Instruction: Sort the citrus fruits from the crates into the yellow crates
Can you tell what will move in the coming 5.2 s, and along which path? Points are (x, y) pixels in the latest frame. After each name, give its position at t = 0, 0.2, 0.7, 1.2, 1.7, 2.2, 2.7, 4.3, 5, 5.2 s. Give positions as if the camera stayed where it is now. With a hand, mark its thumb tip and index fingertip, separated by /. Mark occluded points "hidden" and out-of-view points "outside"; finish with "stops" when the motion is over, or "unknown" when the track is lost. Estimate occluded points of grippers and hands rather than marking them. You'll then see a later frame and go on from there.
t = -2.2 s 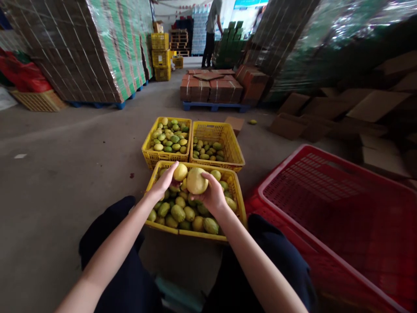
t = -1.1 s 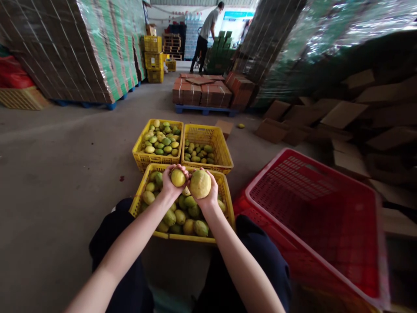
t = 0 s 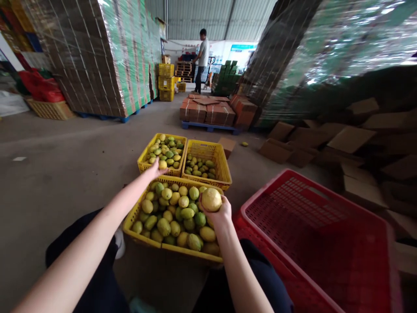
large pale yellow lemon: (211, 200) (207, 199) (198, 208) (208, 171) (201, 156) stops
smooth yellow lemon: hidden hidden hidden hidden hidden (166, 193) (161, 179) (140, 171) (168, 176) (167, 181)
large green lemon: hidden hidden hidden hidden hidden hidden hidden (175, 174) (183, 183) (186, 181)
left hand: (161, 152)/(169, 160) (154, 140)/(161, 146) (155, 216)/(154, 214) (143, 209)/(142, 208) (145, 213)/(144, 212) (146, 202)/(147, 199) (141, 173)/(146, 172) (133, 166)/(143, 165) (176, 182)/(169, 173) (178, 188)/(169, 175)
right hand: (215, 192)/(214, 190) (212, 191)/(209, 189) (198, 197)/(196, 197) (209, 169)/(204, 169) (195, 200)/(194, 201) (165, 197)/(167, 191) (156, 174)/(159, 175) (169, 176)/(175, 174) (175, 188)/(183, 181) (178, 189)/(187, 176)

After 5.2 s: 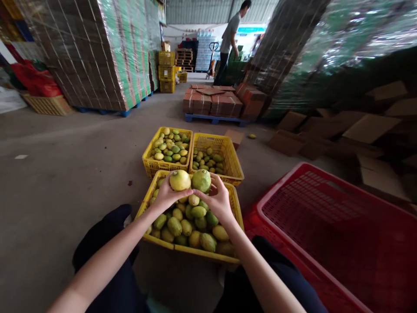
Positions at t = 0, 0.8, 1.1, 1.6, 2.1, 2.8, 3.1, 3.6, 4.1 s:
smooth yellow lemon: (180, 181) (176, 185) (175, 187) (173, 185) (173, 186) (170, 184) (171, 188) (171, 190) (173, 177)
large green lemon: (201, 181) (191, 188) (193, 193) (198, 188) (200, 188) (197, 189) (195, 196) (193, 195) (197, 185)
right hand: (193, 190)/(202, 175) (189, 186)/(192, 179) (192, 183)/(189, 187) (200, 174)/(197, 177) (205, 175)/(201, 180) (201, 176)/(195, 180) (197, 177)/(192, 186) (196, 177)/(193, 185) (203, 178)/(197, 174)

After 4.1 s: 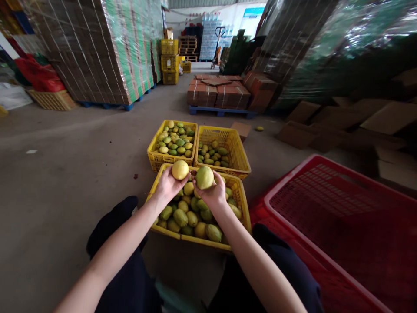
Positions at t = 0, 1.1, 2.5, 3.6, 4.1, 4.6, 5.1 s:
smooth yellow lemon: (180, 170) (178, 196) (201, 181) (217, 181) (203, 178) (191, 182) (178, 173)
large green lemon: (205, 177) (183, 174) (182, 179) (191, 177) (192, 185) (170, 201) (200, 175)
left hand: (173, 165)/(180, 162) (173, 166)/(181, 167) (178, 168)/(184, 164) (187, 164)/(192, 160) (190, 168)/(200, 163) (187, 170)/(190, 170) (170, 154)/(180, 162)
right hand: (210, 170)/(204, 167) (168, 204)/(173, 184) (204, 169)/(200, 169) (224, 167)/(217, 167) (202, 173)/(196, 170) (170, 208)/(167, 189) (186, 184)/(206, 167)

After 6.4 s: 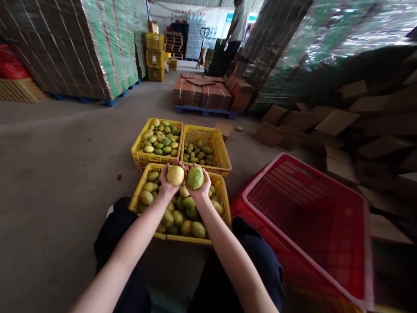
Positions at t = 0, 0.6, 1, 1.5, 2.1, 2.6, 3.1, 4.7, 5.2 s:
smooth yellow lemon: (175, 175) (170, 178) (165, 193) hidden hidden hidden hidden hidden hidden
large green lemon: (195, 177) (199, 175) (209, 171) (204, 172) (191, 188) (206, 142) hidden hidden hidden
bright yellow lemon: hidden hidden hidden hidden hidden hidden hidden (135, 184) (128, 176)
left hand: (170, 163)/(175, 160) (165, 170)/(169, 169) (164, 163)/(163, 166) (160, 161)/(159, 163) (146, 202)/(147, 206) (148, 209)/(147, 210) (145, 206)/(144, 202) (126, 174)/(135, 171) (120, 170)/(128, 163)
right hand: (201, 168)/(194, 164) (205, 170)/(202, 164) (215, 167)/(212, 164) (209, 167)/(207, 161) (194, 183)/(191, 182) (210, 157)/(205, 155) (181, 199)/(179, 190) unknown

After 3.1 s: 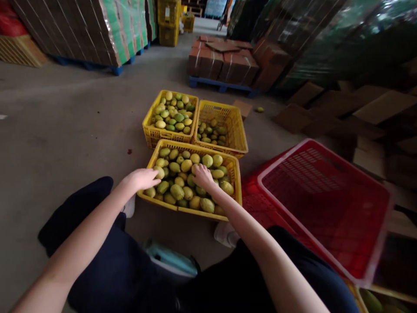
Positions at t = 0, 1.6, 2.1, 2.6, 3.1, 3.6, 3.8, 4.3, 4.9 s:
bright yellow lemon: hidden (151, 158) (145, 150) (160, 152) (176, 158) (167, 157) (164, 158) (160, 155) (166, 156)
dull yellow lemon: hidden hidden hidden hidden (196, 161) (189, 182) (189, 186) hidden hidden
left hand: (160, 181)/(158, 177) (142, 148)/(151, 145) (136, 143)/(144, 136) (152, 137)/(164, 136) (169, 143)/(179, 143) (161, 149)/(167, 143) (158, 150)/(164, 143) (154, 148)/(160, 141) (159, 148)/(165, 142)

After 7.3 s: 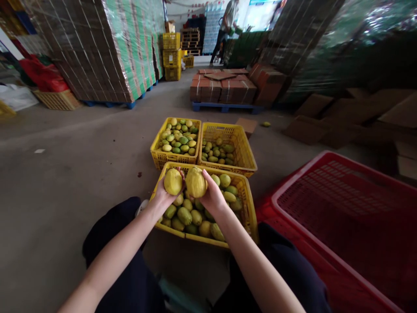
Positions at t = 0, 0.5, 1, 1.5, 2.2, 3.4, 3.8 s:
large wrinkled yellow lemon: (196, 183) (198, 182) (199, 180) (200, 183) (203, 173) (199, 178) (197, 184)
left hand: (171, 173)/(177, 167) (167, 170)/(172, 171) (168, 172)/(177, 171) (169, 175)/(182, 178) (188, 191)/(183, 169) (187, 177)/(184, 172) (175, 169)/(185, 179)
right hand: (200, 170)/(193, 173) (202, 173)/(196, 175) (203, 169)/(197, 172) (203, 168)/(195, 174) (193, 182)/(203, 163) (188, 186)/(196, 166) (199, 171)/(189, 180)

